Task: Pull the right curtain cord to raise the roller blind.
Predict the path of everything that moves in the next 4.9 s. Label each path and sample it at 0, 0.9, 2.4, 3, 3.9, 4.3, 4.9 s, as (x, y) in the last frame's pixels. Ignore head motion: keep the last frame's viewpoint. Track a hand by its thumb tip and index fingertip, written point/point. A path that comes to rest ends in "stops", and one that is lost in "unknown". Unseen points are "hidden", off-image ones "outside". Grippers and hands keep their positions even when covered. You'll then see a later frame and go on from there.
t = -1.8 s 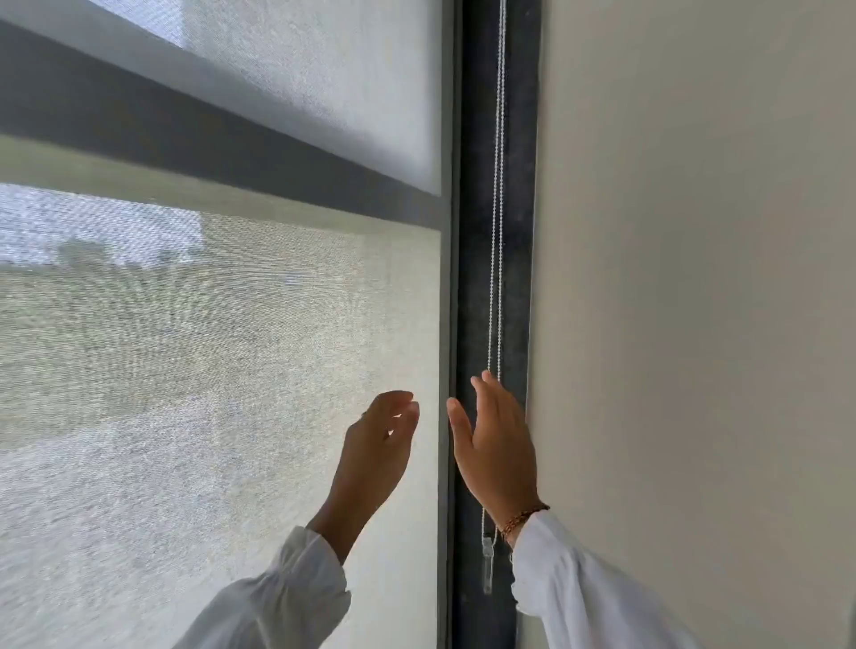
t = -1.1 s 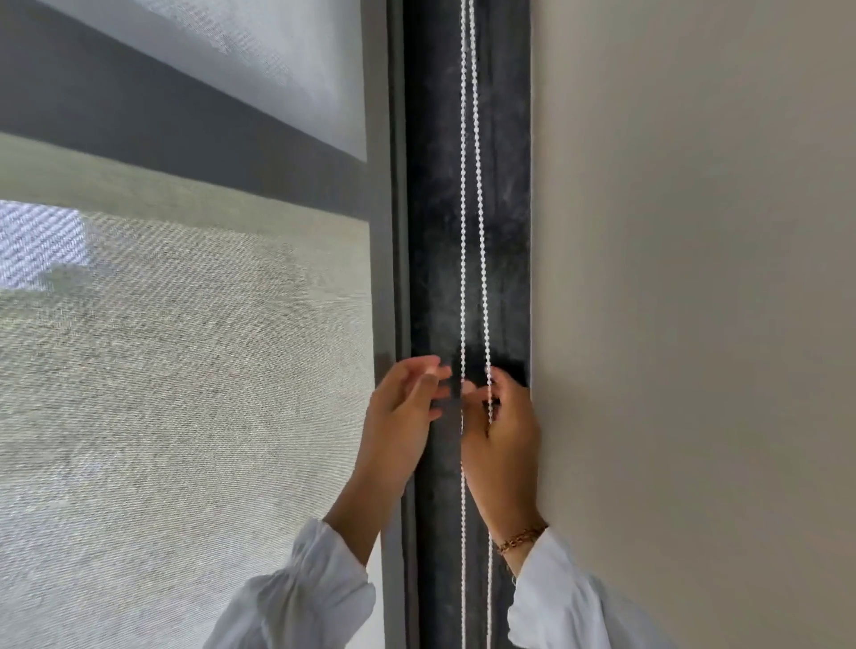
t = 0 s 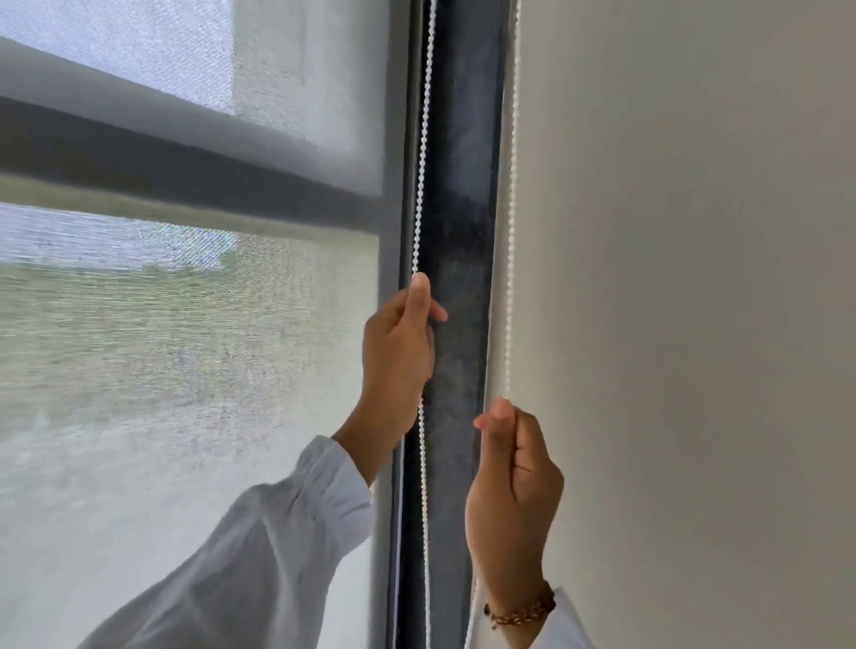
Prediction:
white bead chain cord: (508, 341) hidden hidden hidden hidden outside hidden

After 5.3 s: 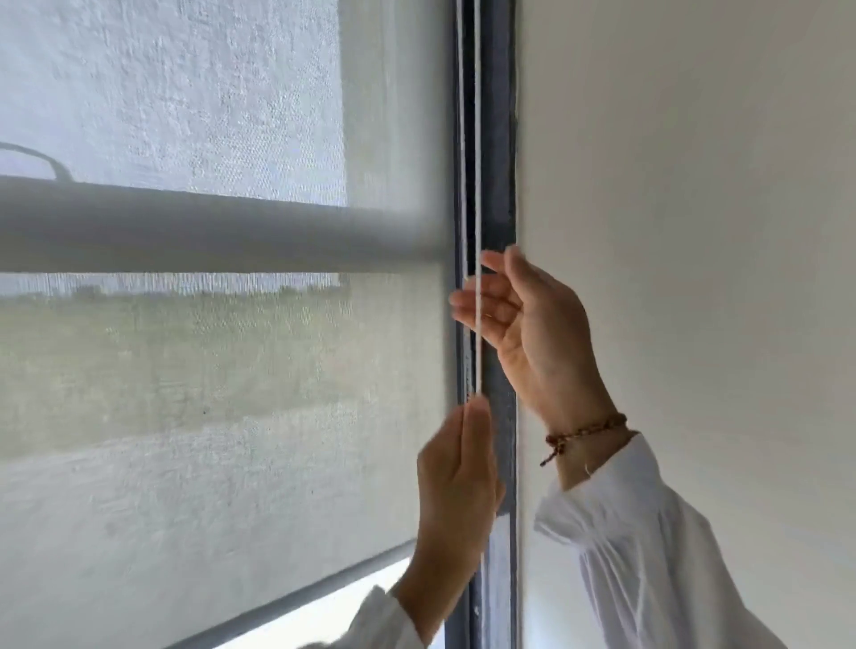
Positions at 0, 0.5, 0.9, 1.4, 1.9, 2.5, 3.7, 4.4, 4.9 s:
white bead chain cord: (479, 341) (474, 373) (489, 340) (461, 240) (478, 374) (496, 313) (497, 352) (473, 301) (471, 136)
grey roller blind: (227, 308) (228, 315) (231, 285) (211, 271) (204, 244) (192, 214) (190, 174) (183, 140) (181, 127)
left hand: (483, 399)/(482, 459) (435, 415)/(488, 426) (437, 247)/(484, 252) (460, 264)/(481, 311) (475, 446)/(492, 491) (467, 141)/(514, 162) (501, 440)/(511, 501) (439, 198)/(492, 210) (476, 167)/(490, 205)
right hand: (512, 246)/(476, 256) (504, 251)/(473, 268) (483, 404)/(453, 401) (555, 328)/(471, 329) (501, 220)/(472, 226) (489, 372)/(454, 363) (499, 188)/(472, 203) (468, 332)/(444, 367) (484, 345)/(471, 399)

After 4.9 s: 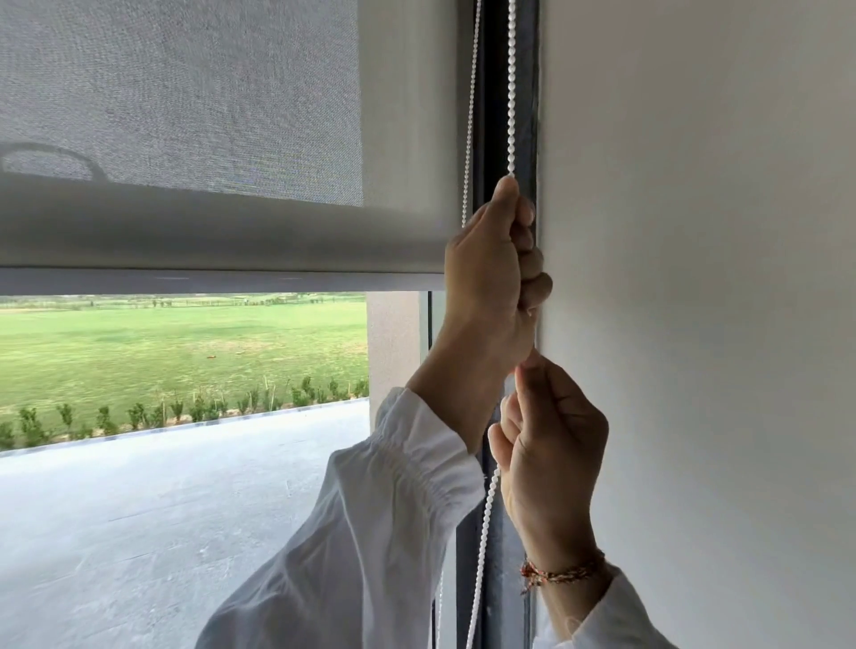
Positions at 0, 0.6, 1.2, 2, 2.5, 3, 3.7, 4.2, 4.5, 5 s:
white bead chain cord: (511, 154) (501, 188) (481, 212) (465, 210) (463, 216) (463, 227) (461, 234) (477, 343) (499, 329) hidden
grey roller blind: (234, 147) (235, 125) (215, 124) (178, 101) (162, 85) (164, 93) (179, 106) (195, 136) stops
left hand: (512, 182)/(528, 221) (500, 217)/(515, 259) (481, 241)/(495, 288) (464, 242)/(479, 295) (461, 248)/(476, 304) (464, 258)/(476, 315) (461, 267)/(472, 316) (465, 273)/(493, 293) (422, 346)/(423, 332) outside
right hand: (516, 358)/(507, 413) (502, 385)/(502, 450) (488, 406)/(475, 461) (491, 419)/(470, 461) (489, 427)/(469, 474) (491, 436)/(469, 478) (483, 429)/(469, 474) (482, 398)/(454, 393) (458, 409)/(498, 380) outside

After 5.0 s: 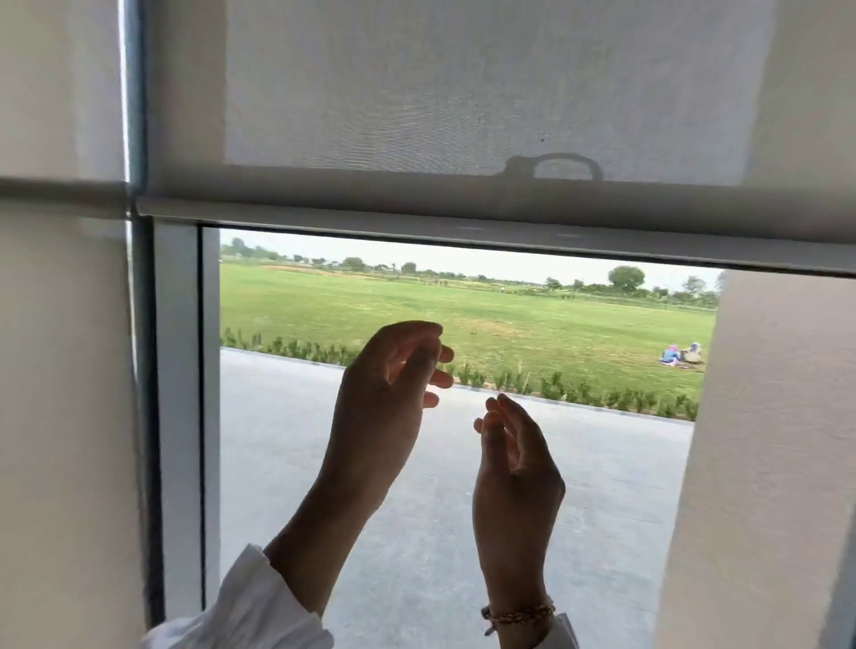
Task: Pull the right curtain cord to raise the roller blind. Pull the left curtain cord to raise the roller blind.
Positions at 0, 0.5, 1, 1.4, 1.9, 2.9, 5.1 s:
grey roller blind: (64, 335) (64, 335) (64, 335) (64, 335) (64, 335) (64, 335) outside
left hand: (435, 338)/(454, 328) outside outside outside outside outside outside
right hand: (489, 415)/(487, 392) outside outside outside outside outside outside

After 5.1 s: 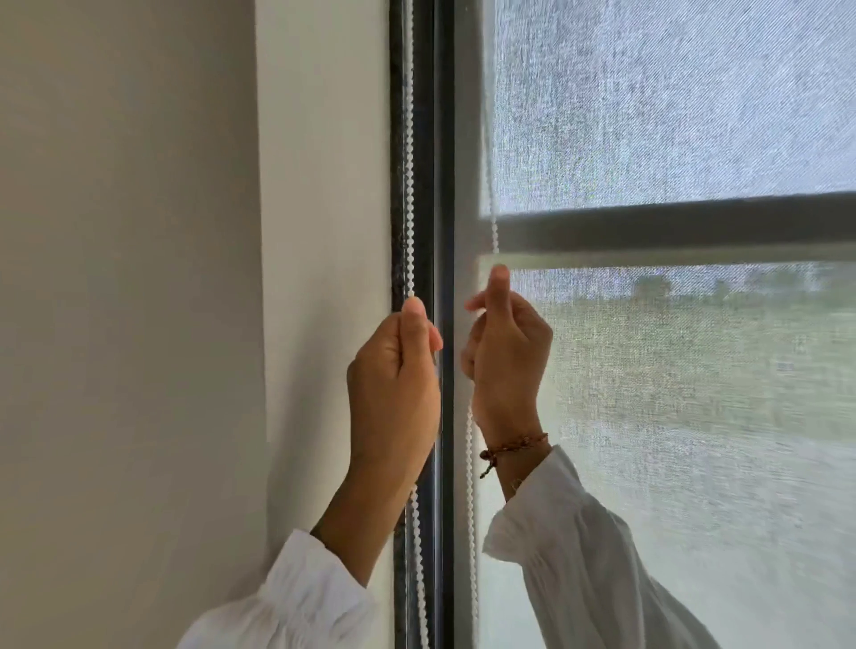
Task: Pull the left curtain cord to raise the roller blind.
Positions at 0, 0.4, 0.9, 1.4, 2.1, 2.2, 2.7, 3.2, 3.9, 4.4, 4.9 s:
white bead chain cord: (411, 274) (504, 317) (486, 393) (492, 311) (595, 469) (634, 345) (694, 492) (604, 417) (592, 344) (526, 449) (482, 430)
grey roller blind: (662, 328) (684, 331) (722, 334) (742, 362) (791, 388) (804, 394) outside (840, 367) outside outside (847, 352)
left hand: (414, 300)/(444, 348) (412, 250)/(408, 226) (462, 177)/(498, 226) (533, 363)/(566, 434) (614, 337)/(676, 341) (663, 221)/(732, 246) unknown
right hand: (486, 270)/(459, 317) (495, 355)/(491, 420) (463, 501)/(457, 564) (604, 320)/(517, 331) (836, 271)/(807, 329) outside/(834, 483) outside outside/(829, 202) unknown

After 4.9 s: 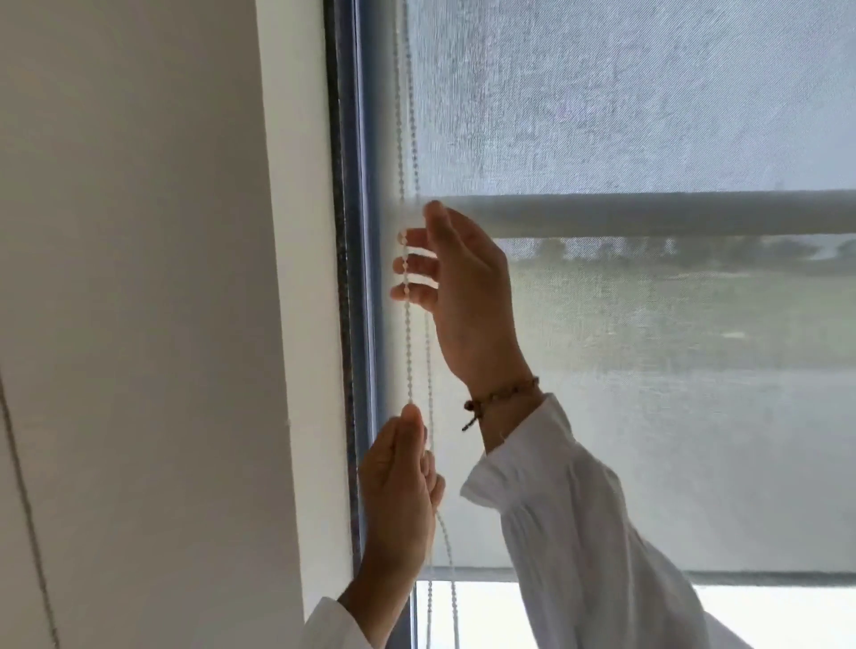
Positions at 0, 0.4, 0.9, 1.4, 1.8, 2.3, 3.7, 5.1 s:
white bead chain cord: (408, 341) (413, 227) (380, 392) (345, 274) (380, 363) (396, 330) (382, 380) (375, 293)
grey roller blind: (618, 294) (584, 297) (574, 280) (566, 253) (564, 229) (577, 216) (550, 172) (544, 88)
left hand: (420, 413)/(419, 467) (353, 368)/(408, 376) (344, 204)/(370, 233) (348, 292)/(366, 331) (395, 416)/(404, 455) (301, 238)/(381, 237) (343, 330)/(394, 318) (380, 345)/(386, 406)
right hand: (430, 212)/(411, 219) (414, 239)/(389, 265) (372, 451)/(355, 471) (413, 276)/(365, 289) (388, 207)/(355, 228) (389, 376)/(372, 397) (402, 244)/(376, 258) (377, 171)/(339, 184)

